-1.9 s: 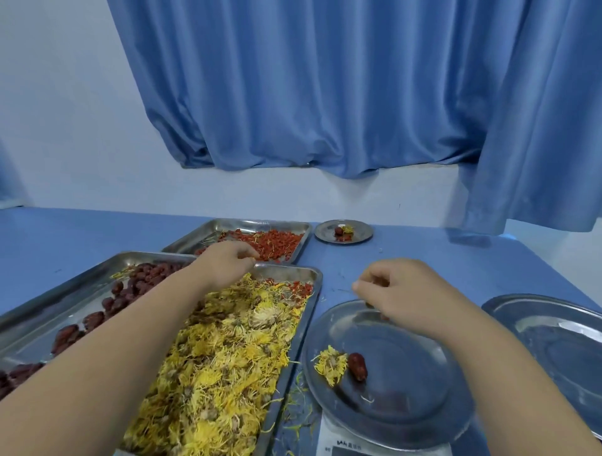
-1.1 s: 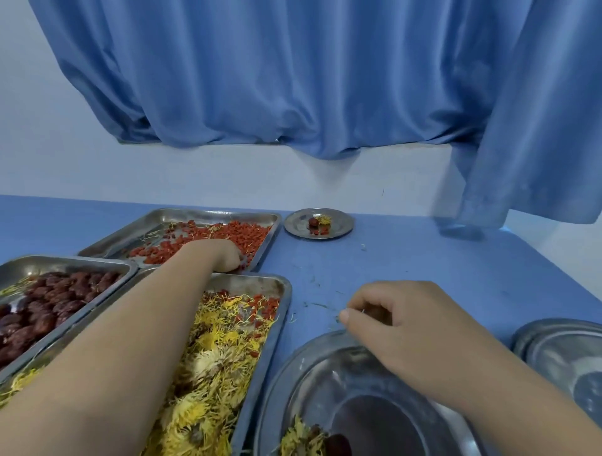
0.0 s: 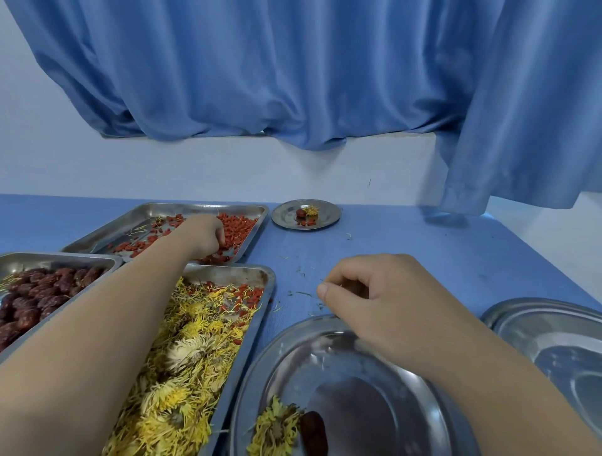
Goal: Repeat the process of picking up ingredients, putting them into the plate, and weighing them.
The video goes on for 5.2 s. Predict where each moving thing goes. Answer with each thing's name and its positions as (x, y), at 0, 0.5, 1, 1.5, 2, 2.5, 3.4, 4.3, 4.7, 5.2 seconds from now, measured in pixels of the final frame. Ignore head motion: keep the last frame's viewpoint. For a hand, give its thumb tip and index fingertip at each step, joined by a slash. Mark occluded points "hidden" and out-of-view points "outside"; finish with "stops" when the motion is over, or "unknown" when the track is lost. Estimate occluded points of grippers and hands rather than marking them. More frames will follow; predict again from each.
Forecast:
round steel plate: (346, 402) (346, 402) (346, 402) (346, 402) (346, 402) (346, 402) (346, 402) (346, 402) (349, 407) (355, 379)
pinch of red goji berries: (218, 248) (244, 227) (365, 366) (342, 373) (341, 394) (334, 390) stops
left hand: (207, 242)/(219, 247) (245, 230)/(250, 225) (353, 367)/(380, 365) (364, 373)/(376, 348) (335, 341)/(364, 320) (344, 324)/(359, 318) (309, 362)/(351, 347) (306, 357)/(335, 342) (216, 332)/(233, 327) (150, 324)/(182, 313)
right hand: (319, 280)/(329, 303) (346, 258)/(351, 284) (434, 409)/(448, 446) outside outside outside outside outside outside (452, 426)/outside

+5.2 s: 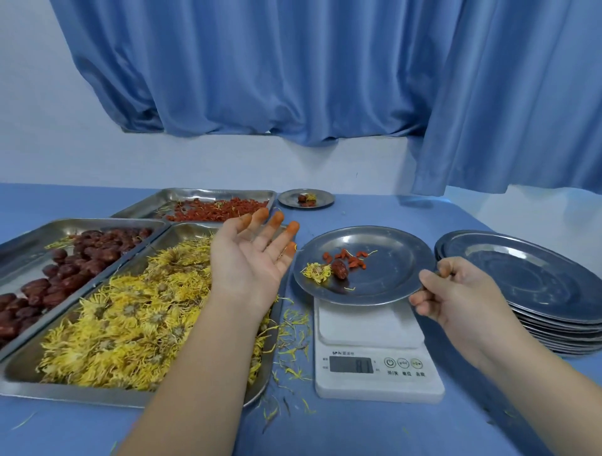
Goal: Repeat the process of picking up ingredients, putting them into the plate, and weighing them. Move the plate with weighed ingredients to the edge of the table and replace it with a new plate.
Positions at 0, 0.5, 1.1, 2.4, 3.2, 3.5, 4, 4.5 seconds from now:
round steel plate: (365, 265) (338, 212) (310, 216) (311, 221) stops
round steel plate: (522, 275) (522, 275) (522, 275) (522, 275) (516, 273) (522, 274) (404, 280) (377, 297)
left hand: (254, 216)/(272, 211) (234, 223)/(258, 213) (225, 226)/(252, 212) (291, 240)/(308, 239) (310, 247)/(325, 252) (308, 247)/(322, 251) (280, 239)/(287, 233) (283, 240)/(289, 233)
right hand: (421, 273)/(439, 276) (372, 222)/(372, 217) (335, 221)/(334, 211) (450, 279)/(443, 275) (493, 300)/(492, 289) (511, 294)/(509, 291) (460, 307)/(455, 317) (412, 332)/(415, 337)

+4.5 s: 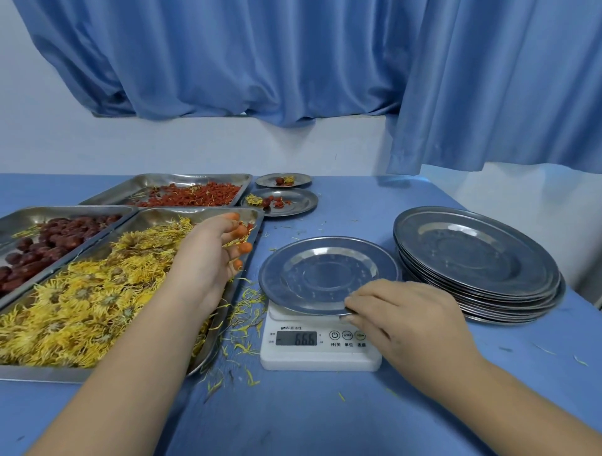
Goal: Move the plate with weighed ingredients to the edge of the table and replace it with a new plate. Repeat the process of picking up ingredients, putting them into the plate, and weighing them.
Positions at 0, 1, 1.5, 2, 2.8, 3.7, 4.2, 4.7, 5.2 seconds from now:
pale dried chrysanthemum flower: hidden hidden hidden (204, 249) (214, 233) (269, 228) (301, 229) (264, 215) (194, 200)
left hand: (234, 220)/(242, 214) (256, 263)/(266, 262) (252, 256)/(264, 255) (272, 274)/(284, 267) (219, 236)/(221, 228) (270, 216)/(283, 212) (297, 219)/(310, 216) (255, 207)/(271, 201) (185, 193)/(198, 185)
right hand: (352, 305)/(357, 310) (359, 367)/(359, 332) (358, 371)/(359, 347) (345, 342)/(360, 340) (336, 300)/(338, 311) (351, 287)/(355, 302) (348, 284)/(352, 296) (278, 251)/(287, 243) (199, 278)/(194, 245)

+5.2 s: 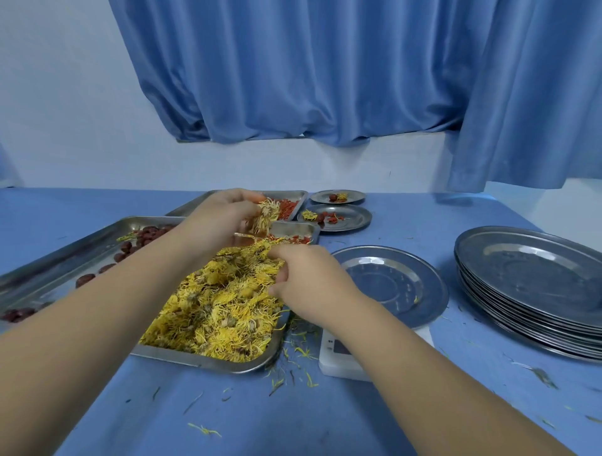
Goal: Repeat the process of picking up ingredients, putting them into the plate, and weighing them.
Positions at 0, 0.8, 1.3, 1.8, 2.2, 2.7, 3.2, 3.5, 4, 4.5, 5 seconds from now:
pale dried chrysanthemum flower: (265, 214) (364, 278) stops
dried red date: hidden hidden hidden hidden hidden (196, 230) (353, 288) (351, 294) stops
left hand: (258, 209)/(269, 202) (362, 261)/(366, 264) (297, 232)/(306, 236) (152, 216)/(159, 218) (157, 247)/(176, 241) (200, 232)/(208, 225) (348, 288)/(368, 277) (342, 275)/(362, 265) (253, 204)/(265, 201) (271, 214)/(275, 214) (275, 218)/(284, 224)
right hand: (267, 284)/(263, 254) (410, 264)/(407, 264) (322, 276)/(319, 281) (282, 299)/(282, 295) (279, 291)/(278, 291) (300, 273)/(291, 276) (416, 242)/(408, 232) (405, 223)/(398, 215) (345, 181)/(338, 182) (349, 194)/(344, 194) (347, 193)/(344, 197)

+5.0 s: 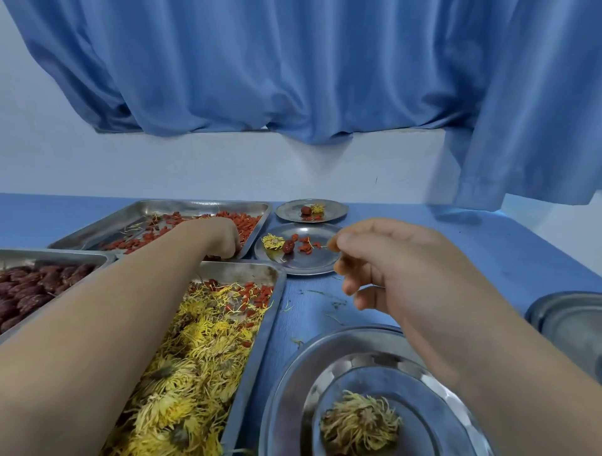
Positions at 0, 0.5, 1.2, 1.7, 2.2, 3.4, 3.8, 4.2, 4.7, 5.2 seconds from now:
pinch of red goji berries: hidden hidden (217, 235) (220, 224) (391, 317) (441, 424) (428, 412) (421, 407) (423, 415) (423, 415)
left hand: (222, 249)/(236, 256) (221, 250)/(232, 253) (206, 232)/(220, 235) (221, 236)/(227, 230) (390, 334)/(415, 331) (423, 354)/(458, 330) (386, 359)/(413, 345) (373, 332)/(404, 317) (391, 354)/(403, 324) (367, 345)/(379, 307)
right hand: (332, 242)/(328, 254) (350, 235)/(342, 246) (370, 217)/(363, 230) (392, 192)/(387, 203) outside outside outside outside outside outside

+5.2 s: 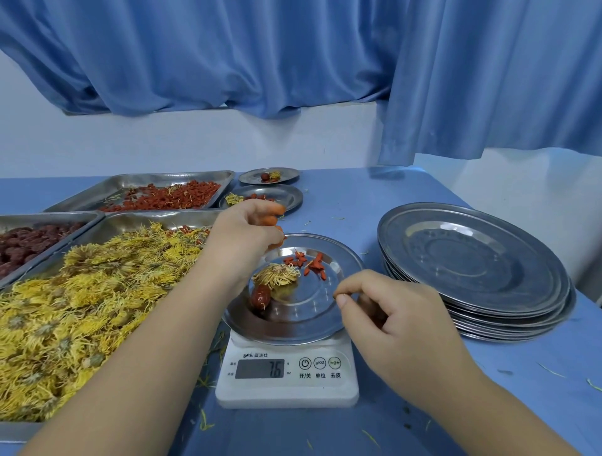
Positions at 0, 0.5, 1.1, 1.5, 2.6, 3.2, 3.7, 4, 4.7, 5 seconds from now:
round steel plate: (294, 288) (294, 288) (294, 288) (294, 288) (277, 208) (315, 175) (327, 184) (321, 179) (308, 172) (308, 172)
left hand: (280, 235)/(284, 209) (276, 223)/(285, 213) (271, 207)/(281, 205) (225, 213)/(239, 207) (140, 198)/(154, 193) (133, 205)/(168, 196) (123, 201)/(170, 184) (115, 206)/(169, 185) (121, 204)/(166, 183) (150, 197)/(184, 193)
right hand: (344, 303)/(338, 312) (348, 300)/(342, 309) (348, 296)/(344, 305) (348, 298)/(349, 304) (332, 223)/(329, 216) (335, 183)/(332, 172) (338, 182)/(342, 182) (330, 183)/(329, 175) (313, 167)/(308, 166) (279, 141)/(281, 141)

